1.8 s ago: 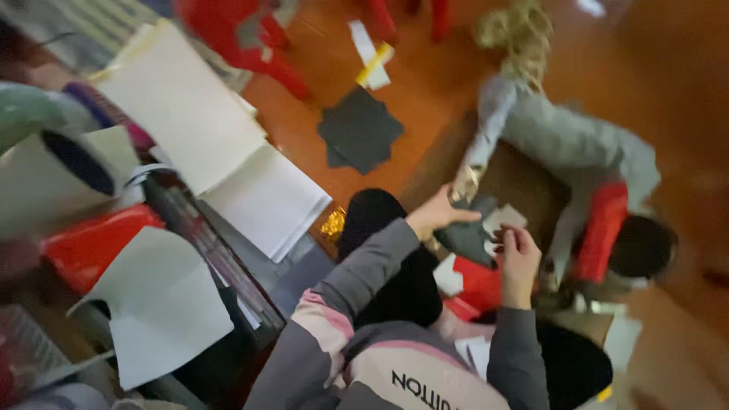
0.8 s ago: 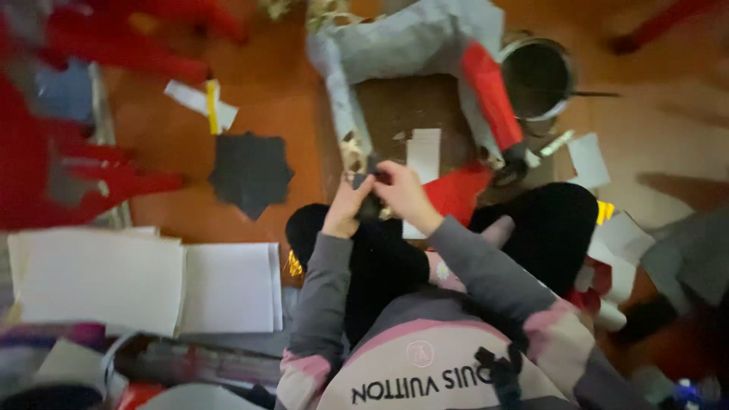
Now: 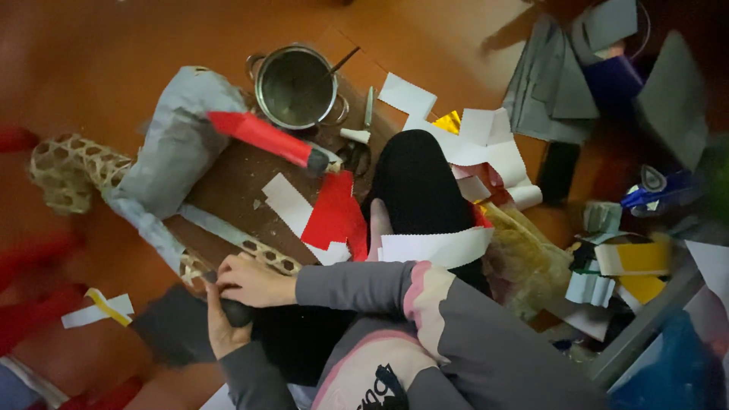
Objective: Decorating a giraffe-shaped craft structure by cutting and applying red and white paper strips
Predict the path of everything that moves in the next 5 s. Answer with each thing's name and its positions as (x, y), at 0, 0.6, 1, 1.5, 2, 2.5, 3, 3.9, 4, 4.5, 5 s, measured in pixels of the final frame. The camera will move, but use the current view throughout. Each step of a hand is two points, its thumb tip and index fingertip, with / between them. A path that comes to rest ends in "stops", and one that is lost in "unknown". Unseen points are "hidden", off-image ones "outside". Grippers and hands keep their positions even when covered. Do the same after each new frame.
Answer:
paper-covered bamboo animal frame: (177, 148) (148, 164) (159, 152) (181, 137) (183, 140) (192, 130) (184, 125) (194, 113) stops
black paper square: (232, 303) (222, 313) (229, 308) (239, 292) (244, 288) (246, 269) (249, 262) (245, 272) stops
red and white paper strip: (433, 247) (433, 247) (399, 252) (362, 225) (322, 196) (277, 164) (197, 276) (217, 272) (213, 268) (254, 214) (249, 228)
left hand: (211, 287)/(224, 279) (206, 296)/(219, 283) (205, 285)/(220, 276) (218, 277)/(231, 271) (216, 271)/(225, 269) (204, 255)/(227, 249) (185, 273)/(205, 257) (198, 295)/(206, 295) (197, 290)/(205, 291) (241, 258)/(251, 258) (234, 269)/(215, 273)
right hand: (223, 294)/(221, 293) (388, 212)/(396, 207) (396, 237)/(395, 234) (262, 98)/(284, 95) (272, 118)/(265, 124) (222, 138)/(214, 124) (200, 292)/(172, 288) (248, 261)/(273, 280) (245, 244)/(253, 264) (241, 238)/(249, 234) (233, 246)/(242, 242)

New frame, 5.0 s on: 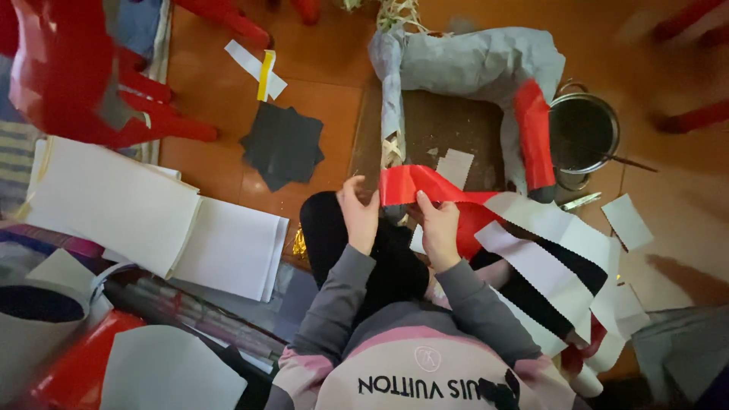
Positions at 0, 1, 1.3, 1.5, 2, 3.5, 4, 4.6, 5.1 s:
paper-covered bamboo animal frame: (467, 63) (471, 63) (473, 63) (475, 62) (469, 79) (465, 79) (466, 79) (473, 76) (470, 83)
black paper square: (393, 213) (401, 222) (404, 224) (399, 222) hidden hidden (379, 225) (394, 237) (382, 237)
red and white paper strip: (439, 188) (454, 197) (461, 208) (459, 211) (433, 145) (379, 104) (412, 152) (389, 179) (388, 134)
left hand: (380, 193)/(364, 179) (409, 197)/(393, 179) (409, 193)/(400, 174) (381, 192)/(348, 171) (467, 184)/(484, 135) (409, 125)/(402, 100) (398, 169)/(373, 148) (409, 186)/(375, 143) (426, 121)/(436, 72)
right hand: (419, 188)/(421, 190) (391, 171)/(390, 182) (384, 177)/(395, 183) (384, 176)/(391, 178) (405, 198)/(415, 188) (374, 166)/(406, 142) (395, 168)/(395, 183) (391, 135)/(388, 154) (380, 151)/(401, 143)

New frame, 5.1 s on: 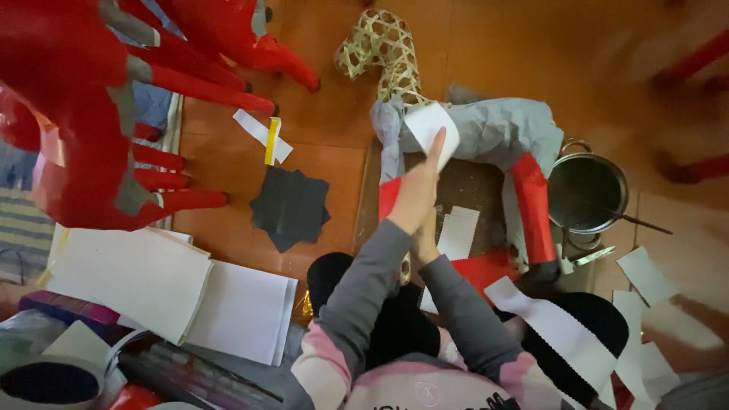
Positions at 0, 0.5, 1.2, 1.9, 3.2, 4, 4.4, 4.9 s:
paper-covered bamboo animal frame: (476, 129) (465, 131) (473, 127) (461, 132) (458, 120) (448, 129) (458, 131) (463, 129)
black paper square: (397, 289) (387, 288) (402, 293) (392, 294) (389, 289) (382, 279) (394, 277) (403, 278)
red and white paper strip: (399, 188) (399, 203) (395, 223) (392, 228) (384, 218) (382, 215) (391, 216) (397, 217)
thin glue applicator stick: hidden hidden hidden hidden hidden (552, 210) (574, 213) (414, 182)
left hand: (435, 176)/(441, 134) (402, 203)/(377, 184) (367, 164)/(342, 138) (407, 185)/(388, 175) (371, 159)/(377, 161) (373, 156)/(382, 167) (393, 169)/(388, 162) (399, 178)/(383, 148)
right hand: (392, 203)/(411, 194) (400, 201)/(404, 215) (391, 171)/(392, 188) (407, 182)/(416, 188) (495, 191)/(498, 177) (557, 243)/(564, 229) (589, 242)/(583, 234) (446, 198)/(438, 191)

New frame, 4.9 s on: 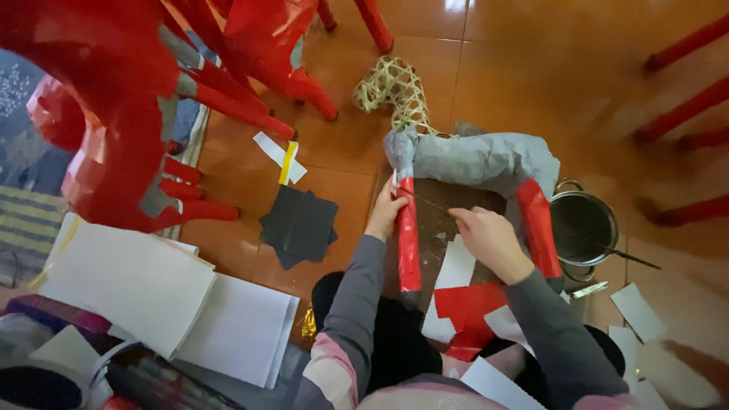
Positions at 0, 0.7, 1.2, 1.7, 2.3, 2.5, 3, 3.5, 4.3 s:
paper-covered bamboo animal frame: (473, 159) (481, 157) (471, 159) (463, 159) (463, 161) (465, 157) (483, 151) (489, 169) (393, 135)
black paper square: (411, 300) (413, 303) (409, 301) (398, 297) (397, 306) (402, 307) (412, 301) (438, 280) (446, 277)
red and white paper strip: (408, 239) (411, 240) (408, 241) (399, 257) (397, 233) (402, 229) (411, 230) (433, 211) (456, 221)
thin glue applicator stick: (431, 203) (425, 207) (501, 238) (568, 266) (590, 296) stops
left hand: (411, 202)/(397, 173) (414, 202)/(395, 172) (409, 198)/(395, 171) (402, 199)/(390, 170) (392, 175)/(416, 189) (411, 189)/(409, 189) (414, 170)/(415, 176) (382, 229)/(373, 228) (460, 231)/(431, 193)
right hand: (461, 219)/(452, 213) (459, 227)/(446, 220) (525, 224)/(520, 204) (577, 283)/(570, 267) (391, 270)/(392, 252) (393, 272)/(401, 250) (407, 260)/(411, 245) (430, 243)/(432, 223) (491, 305)/(498, 289)

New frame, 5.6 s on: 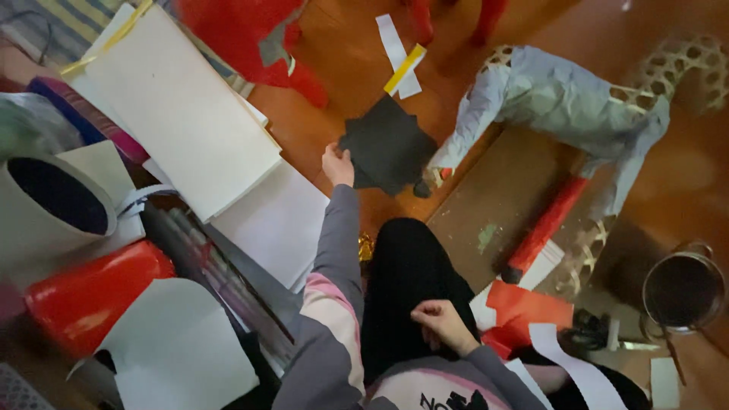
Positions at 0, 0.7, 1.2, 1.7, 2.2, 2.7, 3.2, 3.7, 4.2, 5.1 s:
black paper square: (385, 148) (386, 155) (412, 219) (450, 259) (493, 292) (500, 285) (488, 277) (505, 262) (504, 253) (512, 258)
black paper sheet: hidden hidden (414, 213) (373, 200) (321, 167) (332, 180) stops
left hand: (346, 153)/(337, 144) (349, 174)/(345, 171) (416, 255)/(402, 241) (350, 212)/(332, 189) (305, 176)/(287, 187) (462, 272)/(466, 266) (449, 236)/(474, 253) (480, 236)/(486, 246) (479, 232)/(493, 249) (518, 262)/(506, 241)
right hand: (417, 315)/(415, 321) (422, 294)/(417, 318) (423, 243)/(424, 209) (476, 277)/(473, 246) (514, 300)/(513, 302) (476, 313)/(488, 294) (523, 293)/(532, 279) (517, 308)/(528, 297) (521, 300)/(533, 295) (518, 305)/(519, 290)

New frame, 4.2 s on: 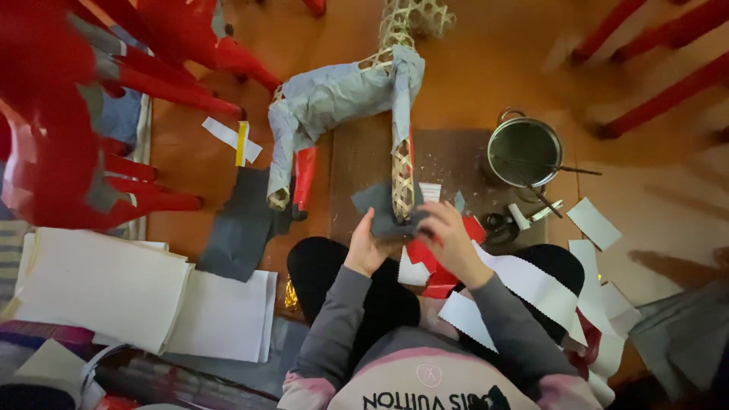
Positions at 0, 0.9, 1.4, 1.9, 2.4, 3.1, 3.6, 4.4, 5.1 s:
paper-covered bamboo animal frame: (342, 91) (342, 91) (342, 91) (342, 91) (342, 91) (353, 91) (348, 94) (368, 108) (367, 110)
red and white paper strip: (412, 154) (412, 154) (412, 154) (412, 154) (413, 149) (416, 153) (411, 150) (431, 174) (430, 176)
black paper square: (390, 211) (410, 209) (414, 217) (410, 209) (396, 194) (402, 210) (407, 199) (429, 232) (414, 233)
left hand: (371, 207)/(394, 212) (410, 210)/(398, 199) (372, 205)/(398, 200) (378, 205)/(387, 205) (402, 210)/(383, 195) (406, 185)/(389, 176) (409, 179)/(398, 169) (433, 222)/(417, 205) (428, 224)/(414, 203)
right hand: (414, 238)/(416, 229) (441, 242)/(435, 230) (448, 234)/(443, 222) (456, 225)/(447, 205) (410, 183)/(416, 189) (405, 189)/(410, 184) (453, 195)/(449, 193) (426, 236)/(435, 237) (422, 227)/(420, 218)

